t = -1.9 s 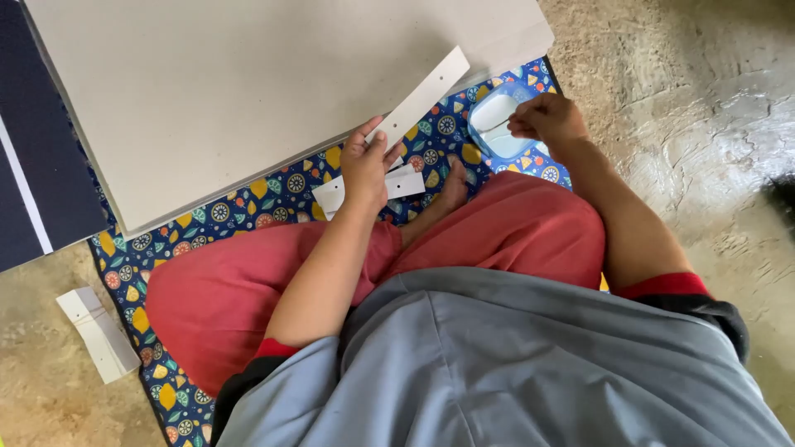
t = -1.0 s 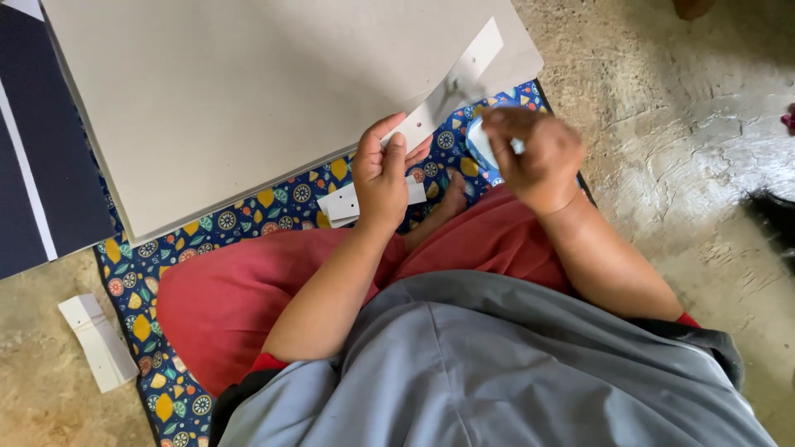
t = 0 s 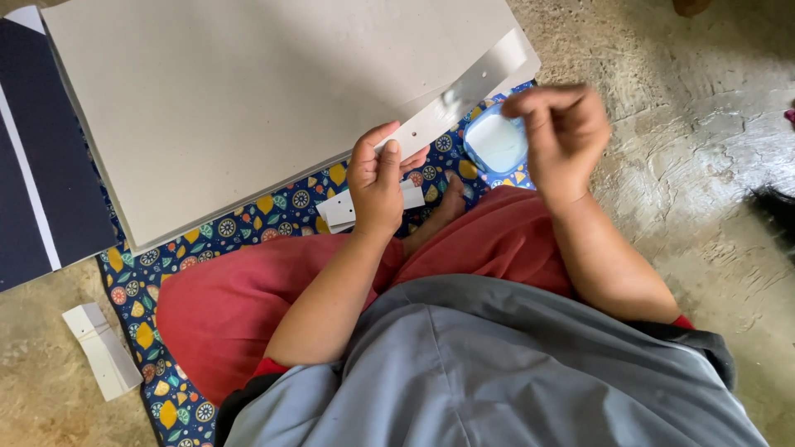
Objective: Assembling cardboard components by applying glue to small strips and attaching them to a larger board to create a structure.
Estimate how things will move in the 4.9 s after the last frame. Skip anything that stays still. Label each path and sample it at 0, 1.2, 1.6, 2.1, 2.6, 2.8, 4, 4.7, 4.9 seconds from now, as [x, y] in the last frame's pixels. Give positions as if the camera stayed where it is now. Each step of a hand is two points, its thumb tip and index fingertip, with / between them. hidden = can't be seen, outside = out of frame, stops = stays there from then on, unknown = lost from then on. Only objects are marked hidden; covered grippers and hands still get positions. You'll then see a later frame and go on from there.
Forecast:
white cardboard strip with two holes: [452, 101] [451, 96] [460, 98] [453, 104] [458, 113] [427, 106] [429, 125] [417, 124] [403, 118]
thin glue applicator stick: [478, 107] [466, 122] [456, 125] [472, 116] [493, 103] [544, 81] [510, 162] stops
left hand: [388, 144]/[394, 123] [387, 140]/[393, 118] [390, 142]/[396, 120] [389, 146]/[393, 123] [400, 149]/[401, 130] [379, 144]/[379, 127] [392, 172]/[376, 144] [368, 164]/[358, 147] [377, 149]/[388, 152]
right hand: [525, 91]/[520, 106] [506, 115]/[509, 120] [492, 121]/[493, 120] [516, 101]/[521, 105] [540, 90]/[551, 91] [590, 76]/[596, 80] [488, 87]/[486, 71] [475, 102]/[480, 90] [464, 107]/[473, 99]

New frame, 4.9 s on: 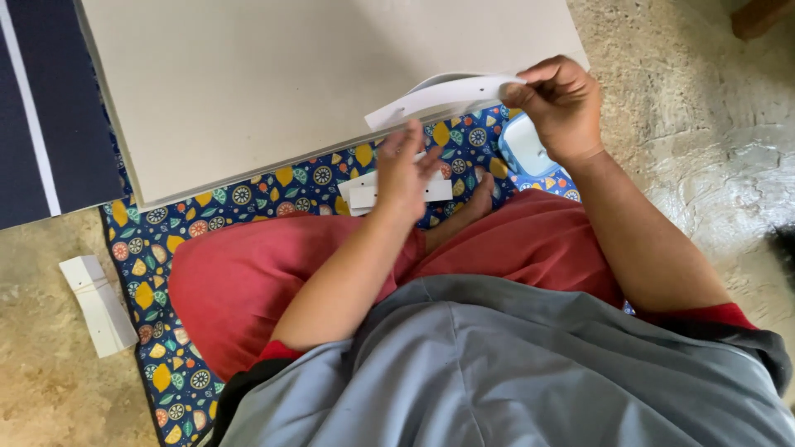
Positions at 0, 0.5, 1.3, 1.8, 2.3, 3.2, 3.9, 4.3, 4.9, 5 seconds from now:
white cardboard strip with two holes: [442, 94] [421, 109] [449, 97] [457, 96] [440, 94] [448, 84] [448, 77] [439, 102] [437, 86] [434, 88]
white cardboard strip with two holes: [441, 77] [427, 97] [409, 188] [386, 194] stops
large grey cardboard sheet: [320, 56] [320, 56] [320, 56] [320, 56] [320, 56] [320, 56] [316, 71] [310, 95] stops
left hand: [411, 124]/[416, 128] [423, 101]/[417, 100] [419, 197]/[389, 171] [404, 171]/[368, 133] [385, 124]/[375, 99] [371, 163]/[375, 144] [374, 142]/[377, 135] [386, 165]/[388, 156] [404, 158]/[412, 148] [407, 155]/[410, 147]
right hand: [510, 91]/[521, 83] [492, 114]/[493, 108] [521, 76]/[522, 81] [532, 68]/[534, 72] [501, 74]/[498, 74] [506, 72]/[504, 71] [505, 69]/[504, 70] [493, 90]/[491, 89] [492, 81]/[490, 82] [490, 83]/[488, 83]

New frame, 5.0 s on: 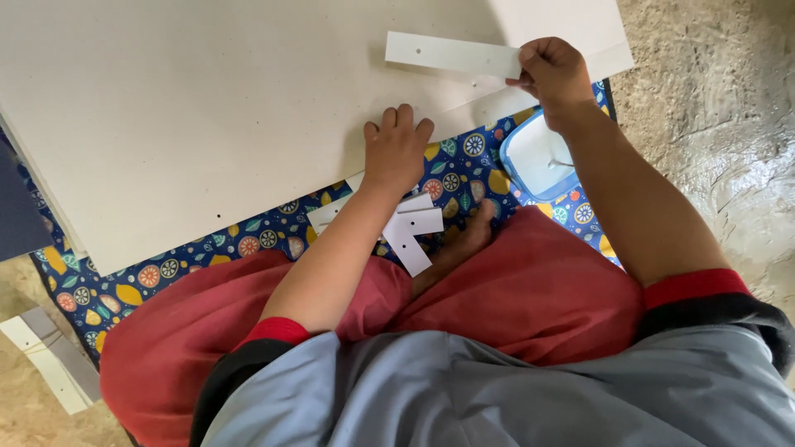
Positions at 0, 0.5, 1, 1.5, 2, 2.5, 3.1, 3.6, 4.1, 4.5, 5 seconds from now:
white cardboard strip with two holes: [453, 56] [452, 45] [446, 45] [448, 43] [446, 60] [466, 98] [463, 113] [467, 128] stops
left hand: [415, 141]/[419, 131] [459, 129]/[463, 115] [464, 127]/[473, 114] [482, 152]/[481, 140] [424, 154]/[412, 145] [387, 118]/[384, 105] [406, 133]/[407, 121] [409, 143]/[412, 125] [407, 141]/[410, 121] [407, 143]/[413, 121] [409, 145]/[417, 124]
right hand: [524, 56]/[521, 56] [524, 50]/[520, 51] [518, 48]/[512, 51] [518, 51]/[514, 51] [514, 59]/[511, 60] [528, 72]/[527, 70] [524, 90]/[523, 87] [524, 102]/[531, 98] [524, 102]/[532, 95] [525, 104]/[534, 102] [525, 104]/[531, 103]

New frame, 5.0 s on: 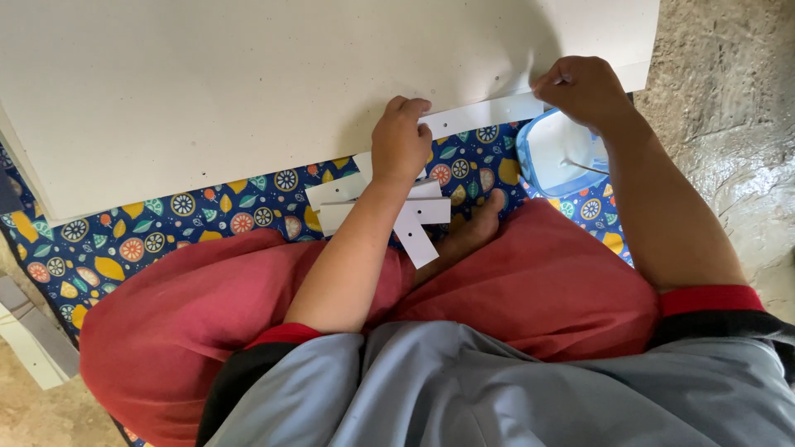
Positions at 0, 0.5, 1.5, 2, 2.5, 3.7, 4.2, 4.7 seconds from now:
white cardboard strip with two holes: [479, 115] [479, 115] [477, 111] [472, 112] [469, 112] [466, 114] stops
left hand: [417, 131]/[427, 108] [418, 127]/[426, 107] [409, 118]/[414, 98] [407, 124]/[417, 103] [406, 126]/[414, 106] [404, 126]/[415, 110] [405, 129]/[417, 116] [405, 130]/[416, 117]
right hand: [540, 95]/[546, 94] [539, 91]/[546, 92] [538, 85]/[543, 82] [531, 90]/[538, 87] [530, 91]/[534, 88] [527, 92]/[534, 86] [527, 90]/[533, 86] [521, 88]/[530, 86]

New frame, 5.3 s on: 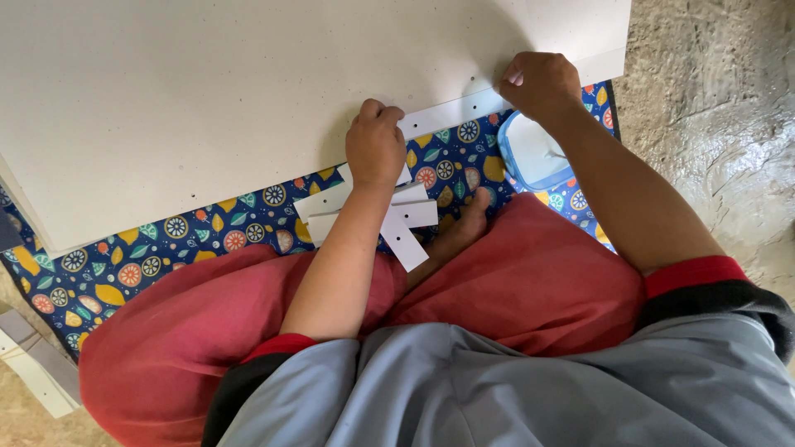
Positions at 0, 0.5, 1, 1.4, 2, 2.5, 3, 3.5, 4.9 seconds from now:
left hand: [389, 130]/[400, 118] [388, 129]/[399, 117] [408, 131]/[408, 109] [404, 128]/[404, 118] [404, 127]/[406, 119] [407, 128]/[408, 119] [407, 128]/[409, 120] [408, 128]/[410, 122] [405, 120]/[411, 113]
right hand: [502, 85]/[514, 84] [501, 83]/[514, 83] [462, 135]/[453, 105] [458, 116]/[457, 108] [460, 118]/[458, 107] [484, 125]/[490, 74] [492, 112]/[496, 98] [491, 112]/[496, 101] [469, 112]/[456, 124]

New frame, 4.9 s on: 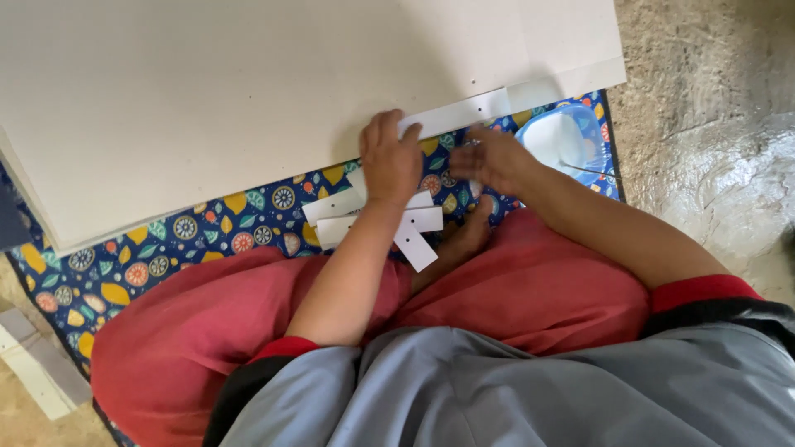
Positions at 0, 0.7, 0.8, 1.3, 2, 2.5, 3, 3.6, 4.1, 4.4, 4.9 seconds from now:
white cardboard strip with two holes: [451, 117] [439, 115] [440, 117] [441, 119] [439, 113] [436, 110] stops
left hand: [414, 135]/[419, 128] [400, 129]/[398, 141] [403, 130]/[400, 141] [406, 130]/[399, 138] [405, 127]/[395, 134] [403, 121]/[393, 129] [400, 118]/[391, 124] [384, 112]/[386, 120] stops
right hand: [473, 127]/[460, 140] [483, 107]/[483, 112] [488, 107]/[487, 113] [488, 109]/[484, 117] [454, 131]/[458, 141] [441, 126]/[434, 113] [443, 123]/[432, 102] [443, 127]/[417, 107] [486, 101]/[471, 91] [489, 95]/[477, 90] [448, 129]/[419, 109]

